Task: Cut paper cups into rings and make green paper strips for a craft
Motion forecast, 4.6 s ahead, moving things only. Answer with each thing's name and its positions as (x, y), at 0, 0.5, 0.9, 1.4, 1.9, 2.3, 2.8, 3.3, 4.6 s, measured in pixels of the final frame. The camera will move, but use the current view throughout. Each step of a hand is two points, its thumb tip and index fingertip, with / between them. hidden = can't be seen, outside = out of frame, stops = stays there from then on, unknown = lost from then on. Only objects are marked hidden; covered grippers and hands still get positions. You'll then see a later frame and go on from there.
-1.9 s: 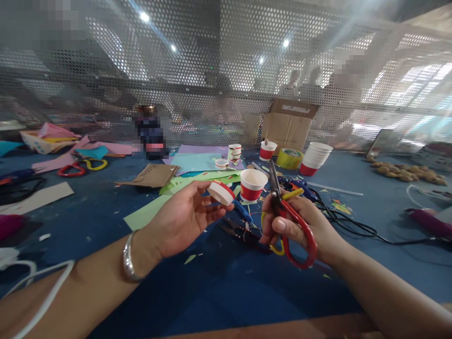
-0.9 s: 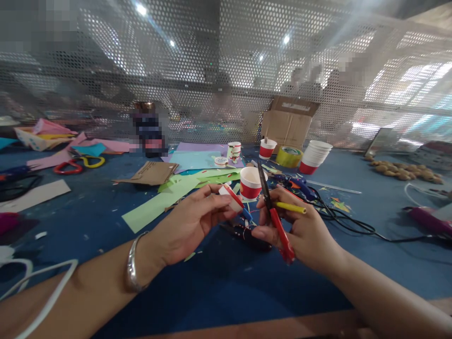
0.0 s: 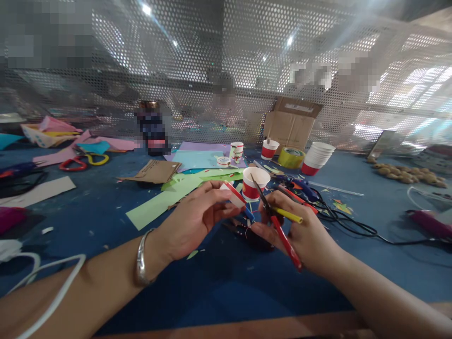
scissors with red and yellow handles: (272, 216) (265, 219) (266, 222) (267, 224) stops
left hand: (232, 191)/(235, 189) (236, 194)/(235, 184) (237, 198)/(239, 187) (238, 198)/(240, 188) (240, 199)/(240, 188) (241, 201)/(239, 190) (244, 201)/(238, 190) (250, 210)/(241, 196) (252, 213)/(234, 193)
right hand: (253, 227)/(261, 215) (251, 232)/(256, 213) (249, 233)/(258, 221) (250, 236)/(265, 233) (252, 236)/(270, 237) (253, 236)/(273, 238) (254, 231)/(274, 236) (251, 232)/(268, 232) (254, 230)/(274, 236)

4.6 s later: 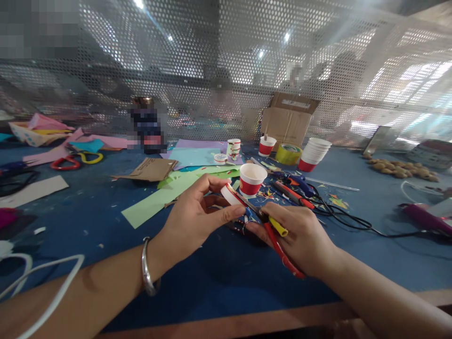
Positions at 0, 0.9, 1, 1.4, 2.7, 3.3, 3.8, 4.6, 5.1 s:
short red and white paper cup base: (232, 197) (233, 195) (233, 195) (233, 196) (230, 193) (234, 198) (234, 199) (236, 203) (225, 259)
left hand: (248, 208)/(231, 190) (241, 205)/(236, 184) (242, 206)/(237, 184) (243, 205)/(236, 185) (239, 200)/(225, 175) (244, 207)/(227, 180) (245, 208)/(228, 180) (248, 214)/(240, 190) (246, 228)/(244, 206)
right hand: (251, 225)/(270, 231) (250, 226)/(268, 228) (249, 228)/(266, 227) (250, 225)/(267, 227) (250, 226)/(266, 226) (250, 224)/(265, 227) (251, 224)/(267, 227) (253, 214)/(267, 220) (251, 217)/(262, 224)

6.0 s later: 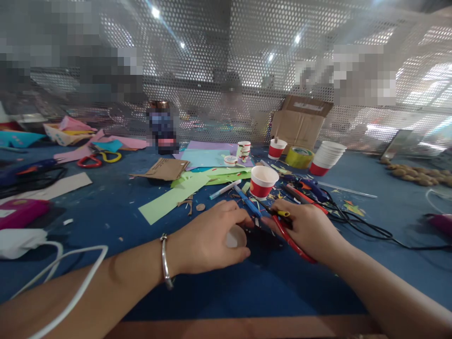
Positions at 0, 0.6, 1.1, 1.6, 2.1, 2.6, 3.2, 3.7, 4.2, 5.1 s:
short red and white paper cup base: (235, 237) hidden hidden hidden (211, 214) stops
scissors with red and yellow handles: (276, 218) (283, 218) (292, 218) (294, 217) (293, 201) (294, 188) (278, 167) (290, 167) (300, 163) (265, 206)
red and white paper cup: (263, 183) (263, 183) (263, 183) (263, 183) (263, 183) (263, 183) (261, 183) (256, 177) (250, 183) (235, 164)
left hand: (247, 251)/(251, 230) (222, 221)/(230, 216) (219, 221)/(230, 216) (216, 219)/(232, 199) (215, 195)/(227, 177) (215, 188)/(226, 181) (223, 195)/(231, 192) (245, 199)/(239, 175) (251, 199)/(241, 174) (229, 174)/(221, 164)
right hand: (265, 218)/(273, 219) (275, 224)/(288, 225) (284, 224)/(295, 224) (295, 225)/(295, 222) (296, 211)/(287, 199) (293, 196)/(289, 185) (277, 177)/(272, 163) (271, 176)/(280, 166) (273, 175)/(283, 166) (264, 217)/(265, 227)

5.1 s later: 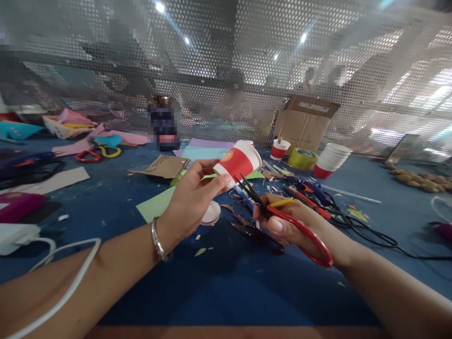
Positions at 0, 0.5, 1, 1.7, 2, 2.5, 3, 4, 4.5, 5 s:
red and white paper cup: (238, 164) (240, 165) (242, 166) (254, 177) (252, 176) (254, 181) (257, 178) stops
left hand: (231, 174)/(223, 163) (236, 181)/(225, 162) (238, 183)/(224, 166) (247, 187)/(235, 176) (250, 192)/(236, 177) (252, 189)/(240, 179) (250, 196)/(243, 176) (248, 200)/(244, 179) (245, 180)/(241, 176) (243, 181)/(238, 184)
right hand: (268, 222)/(268, 231) (268, 213)/(268, 239) (265, 213)/(270, 240) (259, 207)/(276, 239) (255, 212)/(278, 244) (252, 210)/(274, 243) (252, 207)/(275, 249) (252, 209)/(265, 242) (251, 211)/(274, 241) (249, 212)/(268, 239)

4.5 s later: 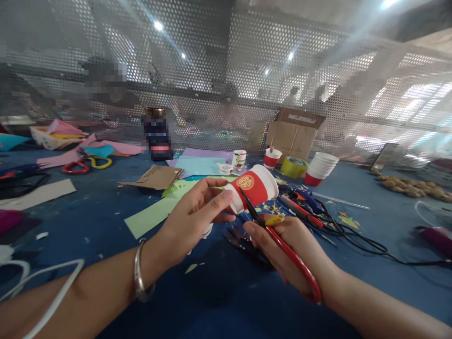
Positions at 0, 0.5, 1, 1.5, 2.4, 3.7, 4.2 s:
red and white paper cup: (252, 189) (249, 190) (242, 184) (247, 197) (246, 190) (248, 189) (251, 197)
left hand: (237, 192)/(233, 187) (234, 193)/(230, 195) (233, 195)/(226, 184) (237, 199)/(231, 200) (237, 206)/(232, 189) (241, 207)/(236, 189) (243, 210)/(239, 184)

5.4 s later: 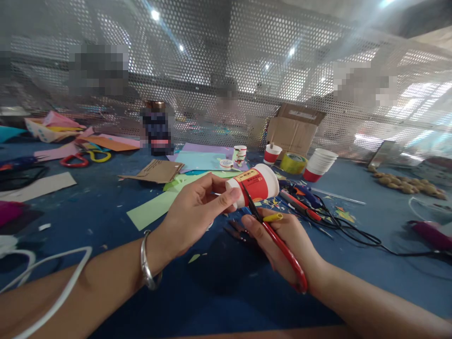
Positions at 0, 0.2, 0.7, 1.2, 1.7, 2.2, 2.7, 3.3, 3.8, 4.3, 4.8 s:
red and white paper cup: (254, 186) (254, 184) (246, 173) (251, 185) (248, 180) (252, 182) (251, 178) (252, 185) (248, 179) (251, 186) (251, 184)
left hand: (241, 190)/(236, 192) (244, 194)/(236, 190) (237, 195)/(230, 176) (243, 198)/(236, 187) (239, 199)/(234, 182) (243, 199)/(235, 182) (235, 183)/(233, 182) (239, 190)/(236, 191) (242, 192)/(235, 178) (244, 196)/(240, 185) (242, 201)/(238, 175)
right hand: (242, 217)/(256, 238) (244, 218)/(257, 237) (241, 218)/(260, 237) (243, 217)/(252, 235) (242, 214)/(256, 238) (243, 216)/(259, 238) (242, 217)/(254, 235) (242, 217)/(248, 232) (242, 215)/(256, 234) (244, 213)/(260, 243) (244, 212)/(265, 249)

